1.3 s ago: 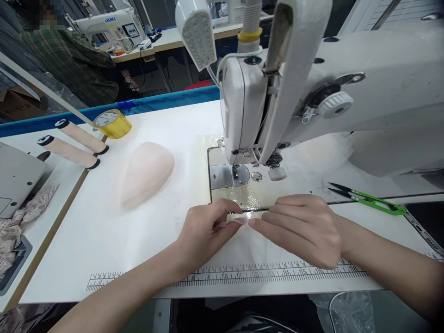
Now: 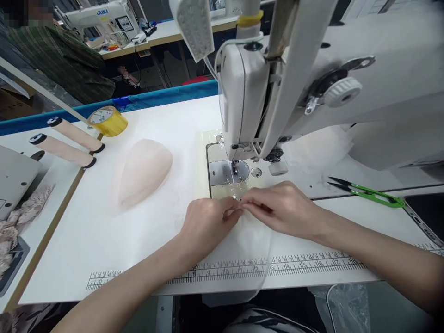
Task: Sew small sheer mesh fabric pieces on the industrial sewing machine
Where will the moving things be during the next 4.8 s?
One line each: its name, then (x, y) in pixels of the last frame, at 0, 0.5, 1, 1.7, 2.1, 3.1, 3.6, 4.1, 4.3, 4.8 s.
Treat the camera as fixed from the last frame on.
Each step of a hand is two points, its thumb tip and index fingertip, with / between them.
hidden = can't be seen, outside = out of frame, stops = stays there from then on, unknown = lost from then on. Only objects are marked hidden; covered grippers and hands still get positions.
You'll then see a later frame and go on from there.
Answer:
sheer pale pink mesh fabric piece: (239, 231) (243, 210) (242, 198) (241, 191) (239, 187) (241, 184) (240, 192) (240, 191) (240, 189) (237, 181)
left hand: (237, 206)/(237, 207) (238, 205)/(244, 196) (240, 200)/(242, 184) (241, 198)/(240, 181) (239, 194)/(240, 177) (230, 185)/(235, 190) (239, 209)/(243, 203) (236, 216)/(246, 201) (236, 211)/(244, 196) (232, 192)/(240, 178)
right hand: (249, 201)/(246, 207) (243, 181)/(241, 185) (252, 182)/(245, 173) (250, 180)/(243, 168) (250, 177)/(244, 166) (258, 177)/(247, 177) (258, 194)/(254, 203) (262, 194)/(254, 207) (258, 191)/(250, 202) (250, 178)/(245, 182)

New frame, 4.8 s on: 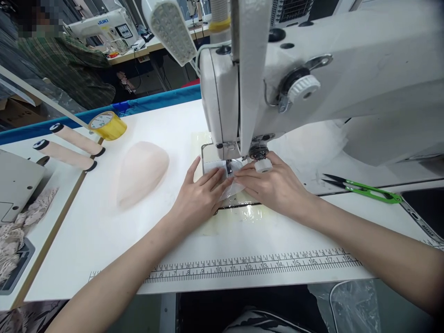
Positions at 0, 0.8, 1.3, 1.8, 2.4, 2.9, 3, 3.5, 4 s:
left hand: (225, 191)/(234, 177) (225, 198)/(233, 186) (223, 191)/(233, 180) (223, 187)/(233, 177) (223, 185)/(231, 175) (227, 190)/(223, 173) (224, 188)/(219, 182) (226, 192)/(231, 183) (238, 202)/(235, 180)
right hand: (243, 176)/(238, 180) (246, 182)/(238, 184) (245, 180)/(236, 179) (248, 175)/(237, 175) (249, 171)/(240, 176) (254, 171)/(239, 174) (254, 174)/(239, 177) (256, 183)/(242, 181) (250, 178)/(238, 173)

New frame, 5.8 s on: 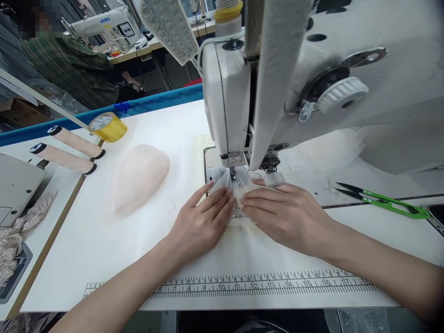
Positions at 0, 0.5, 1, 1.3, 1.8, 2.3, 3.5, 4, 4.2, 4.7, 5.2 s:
sheer pale pink mesh fabric piece: (234, 188) (234, 186) (234, 184) (233, 181) (233, 180) (234, 179) (231, 204) (231, 215) (227, 211) (222, 220) (221, 223)
left hand: (229, 213)/(238, 200) (229, 208)/(237, 194) (227, 207)/(241, 196) (229, 200)/(238, 187) (234, 208)/(237, 190) (232, 196)/(234, 177) (216, 206)/(214, 206) (219, 215)/(228, 205) (237, 219)/(228, 205) (239, 214)/(223, 212) (229, 210)/(232, 207)
right hand: (252, 204)/(246, 213) (253, 200)/(243, 206) (252, 196)/(241, 200) (250, 192)/(240, 193) (254, 191)/(240, 188) (258, 185)/(245, 183) (238, 219)/(248, 209) (232, 228)/(236, 218) (237, 220)/(236, 200) (236, 214)/(236, 204) (239, 211)/(239, 213)

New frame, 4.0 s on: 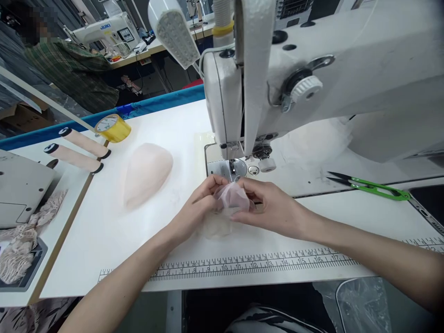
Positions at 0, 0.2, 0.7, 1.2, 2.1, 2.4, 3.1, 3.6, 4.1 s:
sheer pale pink mesh fabric piece: (231, 201) (228, 197) (224, 206) (222, 209) (223, 214) stops
left hand: (221, 202)/(229, 192) (237, 204)/(229, 193) (238, 200)/(224, 199) (230, 197)/(232, 195) (227, 194)/(229, 195) stops
right hand: (232, 212)/(236, 204) (237, 205)/(236, 188) (235, 200)/(235, 192) (239, 198)/(239, 199) (241, 195)/(235, 196) (241, 195)/(234, 196) (241, 194)/(233, 194) (242, 191)/(237, 196) (242, 197)/(235, 197)

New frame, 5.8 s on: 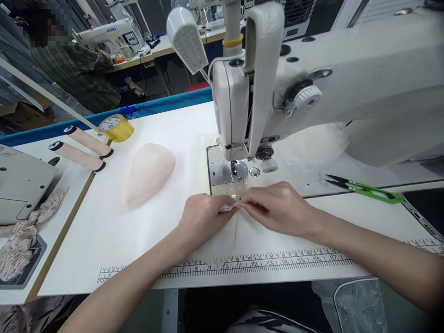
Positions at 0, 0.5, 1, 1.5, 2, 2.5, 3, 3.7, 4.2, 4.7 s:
sheer pale pink mesh fabric piece: (232, 216) (238, 197) (239, 190) (240, 188) (238, 185) (237, 183) (234, 184) (236, 184) (236, 181) (234, 176)
left hand: (234, 207)/(234, 206) (237, 202)/(244, 193) (238, 200)/(242, 184) (240, 195)/(240, 179) (241, 195)/(241, 178) (242, 195)/(239, 178) (214, 188)/(231, 184) (234, 200)/(240, 192) (230, 200)/(242, 189) (232, 191)/(239, 179)
right hand: (246, 200)/(246, 208) (245, 182)/(244, 188) (255, 184)/(248, 187) (254, 182)/(249, 184) (253, 181)/(245, 179) (254, 180)/(244, 178) (248, 177)/(241, 182) (250, 188)/(246, 196) (252, 186)/(246, 195) (249, 179)/(242, 181)

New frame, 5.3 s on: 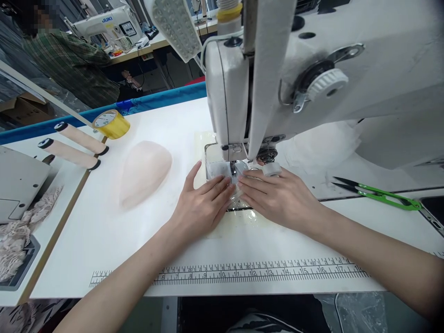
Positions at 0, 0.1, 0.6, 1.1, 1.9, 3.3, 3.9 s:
left hand: (230, 198)/(239, 187) (230, 197)/(239, 186) (230, 192)/(239, 182) (230, 190)/(238, 180) (218, 186)/(232, 178) (221, 190)/(237, 180) (224, 196)/(237, 183)
right hand: (243, 191)/(239, 185) (243, 190)/(238, 184) (242, 187)/(237, 181) (243, 186)/(237, 178) (240, 198)/(235, 192) (246, 182)/(240, 177) (252, 184)/(244, 188)

